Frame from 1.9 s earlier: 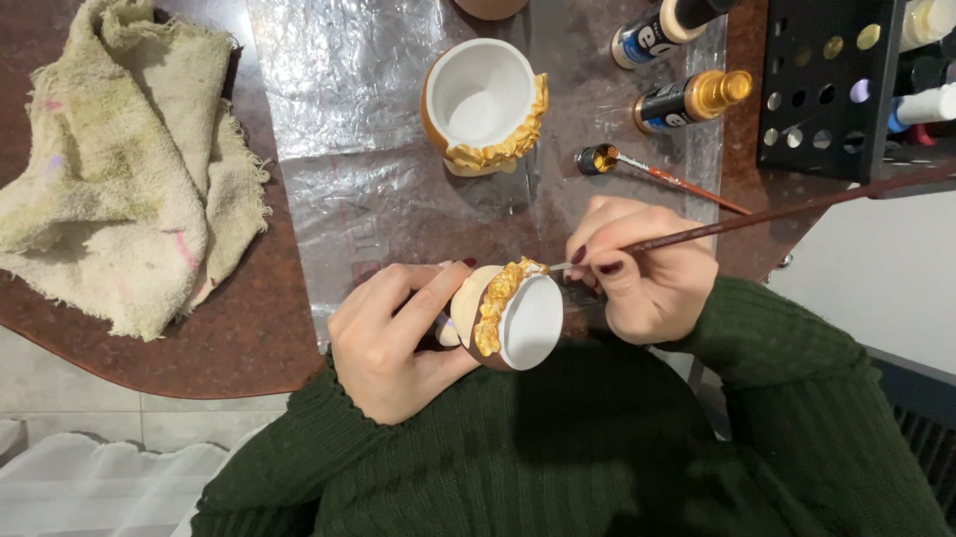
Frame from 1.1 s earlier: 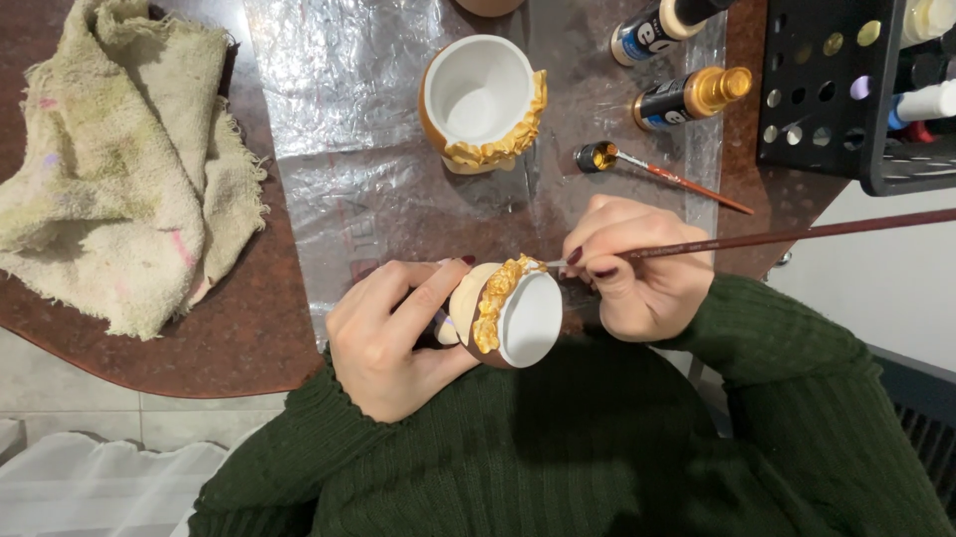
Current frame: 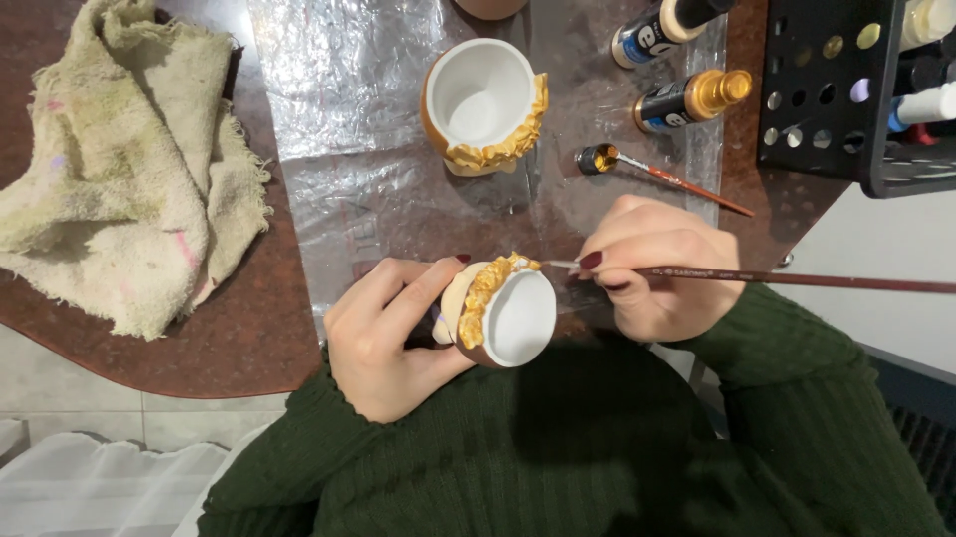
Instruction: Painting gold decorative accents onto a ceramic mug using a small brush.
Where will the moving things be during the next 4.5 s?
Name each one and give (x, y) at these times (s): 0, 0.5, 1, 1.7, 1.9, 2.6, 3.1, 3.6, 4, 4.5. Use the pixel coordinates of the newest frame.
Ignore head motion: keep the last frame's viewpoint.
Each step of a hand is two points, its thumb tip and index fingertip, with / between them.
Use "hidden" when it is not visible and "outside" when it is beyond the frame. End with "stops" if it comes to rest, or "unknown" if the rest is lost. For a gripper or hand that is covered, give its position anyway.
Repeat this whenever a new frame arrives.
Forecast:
dark brown ceramic figurine mug with gold flowers: (493, 310) (487, 313) (484, 316) (484, 317) (484, 316) (491, 319) (492, 318) (482, 336) stops
long thin dark red paintbrush: (754, 276) (740, 294) (732, 341) (731, 316) (763, 308) (940, 54) outside (738, 295) (712, 320) (711, 307)
left hand: (496, 327)/(458, 262) (492, 341)/(457, 266) (487, 343)/(452, 267) (485, 341)/(450, 269) (490, 343)/(452, 270) (496, 341)/(464, 274) (490, 340)/(461, 273) (475, 362)/(452, 290) stops
right hand: (609, 283)/(613, 254) (595, 278)/(596, 262) (591, 289)/(586, 286) (582, 293)/(590, 280) (639, 297)/(653, 274) (826, 55)/(821, 69) (899, 60)/(887, 56) (625, 279)/(608, 270) (582, 309)/(588, 287) (577, 311)/(578, 290)

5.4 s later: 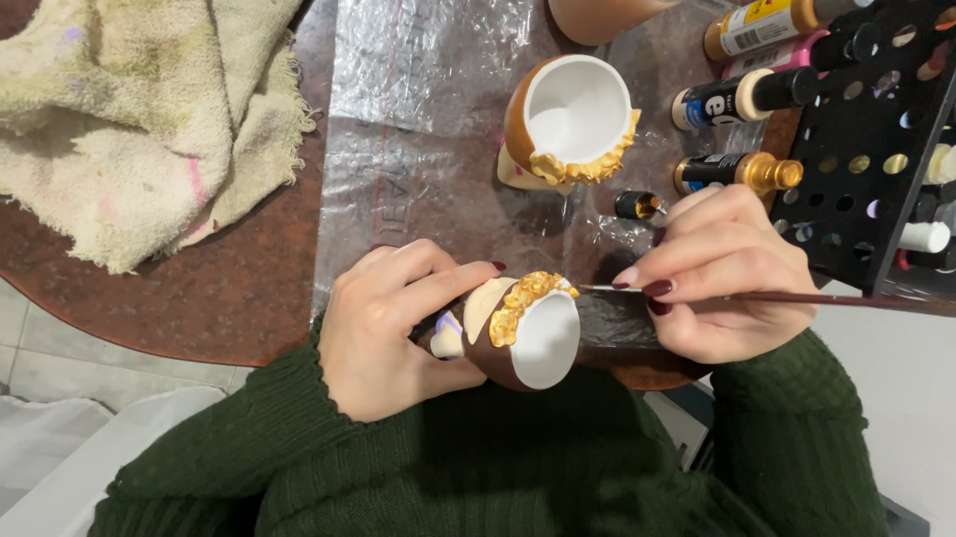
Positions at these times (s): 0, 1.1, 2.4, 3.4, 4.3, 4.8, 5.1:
long thin dark red paintbrush: (784, 297) (784, 319) (785, 321) (784, 324) stops
right hand: (652, 287)/(672, 279) (628, 293)/(647, 293) (630, 298)/(651, 297) (629, 300)/(650, 299) (632, 297)/(651, 301) stops

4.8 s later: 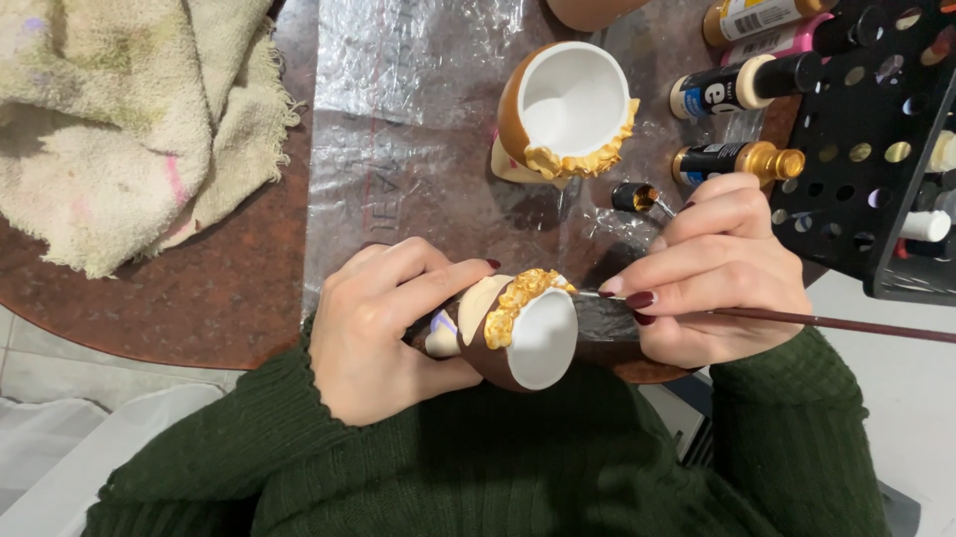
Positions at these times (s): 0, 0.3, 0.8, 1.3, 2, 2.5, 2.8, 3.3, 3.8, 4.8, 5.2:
long thin dark red paintbrush: (787, 318) (786, 319) (774, 230) (770, 233) (771, 236) (773, 246) (862, 236) outside outside (697, 402) (692, 396)
left hand: (473, 362)/(484, 270) (476, 362)/(484, 271) (474, 363)/(485, 271) (476, 363)/(486, 272) (477, 363)/(488, 274) (475, 367)/(486, 274) (489, 350)/(485, 272) (500, 330)/(489, 264) (497, 353)/(499, 273) (479, 334)/(473, 253) (474, 332)/(471, 253)
right hand: (633, 288)/(653, 292) (633, 291)/(651, 294) (645, 263)/(661, 253) (635, 266)/(653, 255) (631, 272)/(648, 264) (628, 276)/(649, 266) (739, 225)/(766, 225) outside/(948, 171) (930, 131)/(915, 150) (593, 327)/(628, 328) (597, 325)/(627, 330)

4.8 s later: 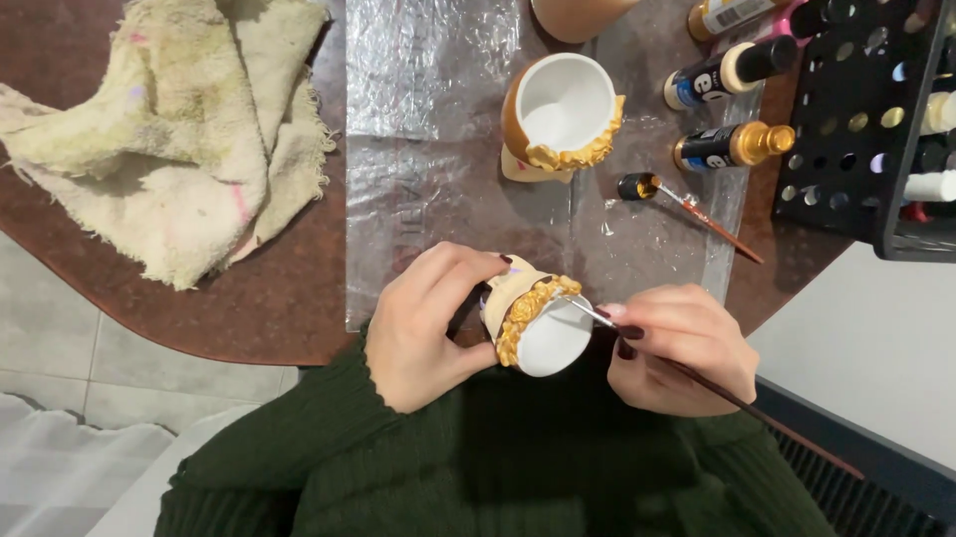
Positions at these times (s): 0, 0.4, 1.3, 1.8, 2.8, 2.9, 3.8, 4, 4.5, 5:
long thin dark red paintbrush: (710, 385) (705, 380) (695, 385) (716, 403) (683, 431) (687, 431) (713, 409) (740, 351) (727, 367) (703, 417)
left hand: (511, 337)/(500, 266) (506, 336)/(498, 266) (509, 337)/(498, 266) (509, 332)/(495, 276) (515, 326)/(493, 283) stops
right hand: (612, 324)/(641, 322) (615, 323)/(641, 324) (605, 329)/(625, 327) (629, 327)/(654, 333) (600, 343)/(614, 372) (601, 347)/(613, 379) (608, 336)/(610, 352) (625, 311)/(664, 313) (616, 311)/(652, 319) (605, 338)/(639, 358)

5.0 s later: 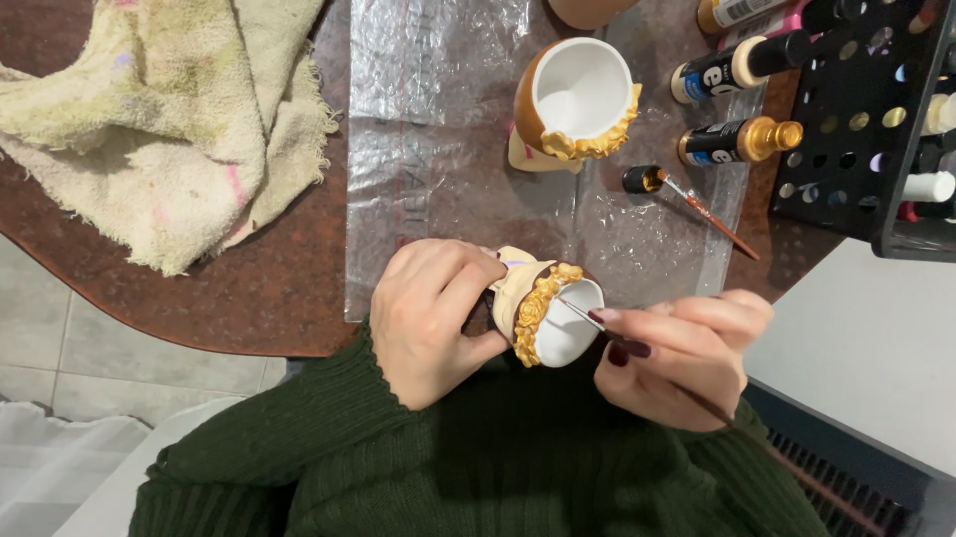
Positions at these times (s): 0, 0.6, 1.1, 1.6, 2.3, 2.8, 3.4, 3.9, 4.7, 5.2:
long thin dark red paintbrush: (710, 409) (701, 409) (705, 405) (717, 403) (721, 401) (721, 402) (743, 376) (952, 150) (931, 169) (736, 343)
left hand: (519, 312)/(495, 275) (515, 314)/(495, 272) (519, 311)/(495, 271) (519, 312)/(496, 272) (514, 313)/(495, 272) (515, 313)/(494, 274) (512, 315)/(493, 274) (502, 324)/(501, 271) (487, 323)/(511, 229) (511, 312)/(509, 233)
right hand: (609, 328)/(646, 349) (615, 327)/(637, 359) (602, 332)/(633, 363) (613, 330)/(644, 357) (613, 323)/(643, 344) (614, 319)/(647, 338) (612, 307)/(653, 321) (948, 131)/(919, 151) outside/(916, 175) (639, 316)/(662, 307)

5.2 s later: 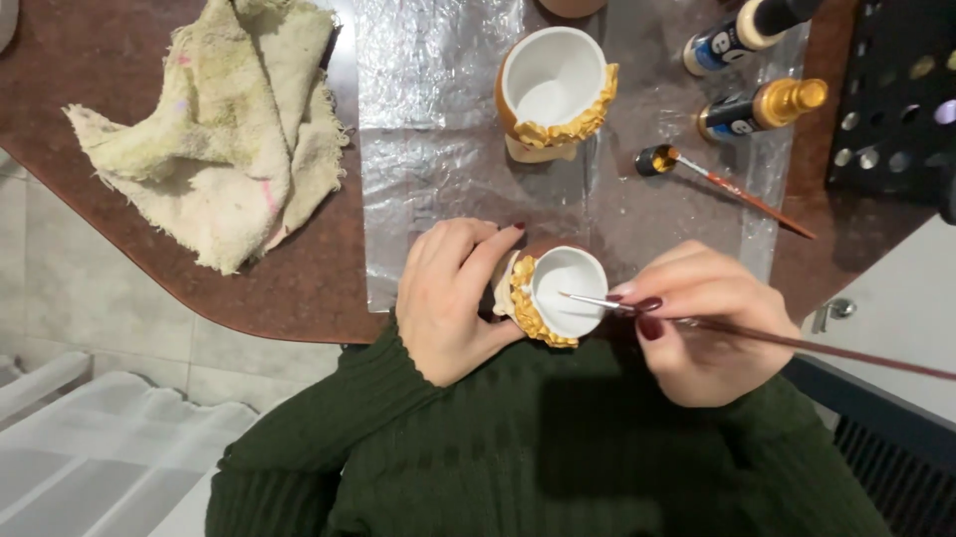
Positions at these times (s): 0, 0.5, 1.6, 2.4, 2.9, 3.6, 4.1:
long thin dark red paintbrush: (754, 334) (725, 366) stops
left hand: (528, 309)/(512, 232) (531, 311)/(520, 247) stops
right hand: (648, 308)/(668, 298) (606, 336)/(635, 330) (606, 337)/(623, 324) (606, 336)/(623, 326) (606, 337)/(628, 326) (611, 340)/(620, 332) (606, 336)/(622, 323)

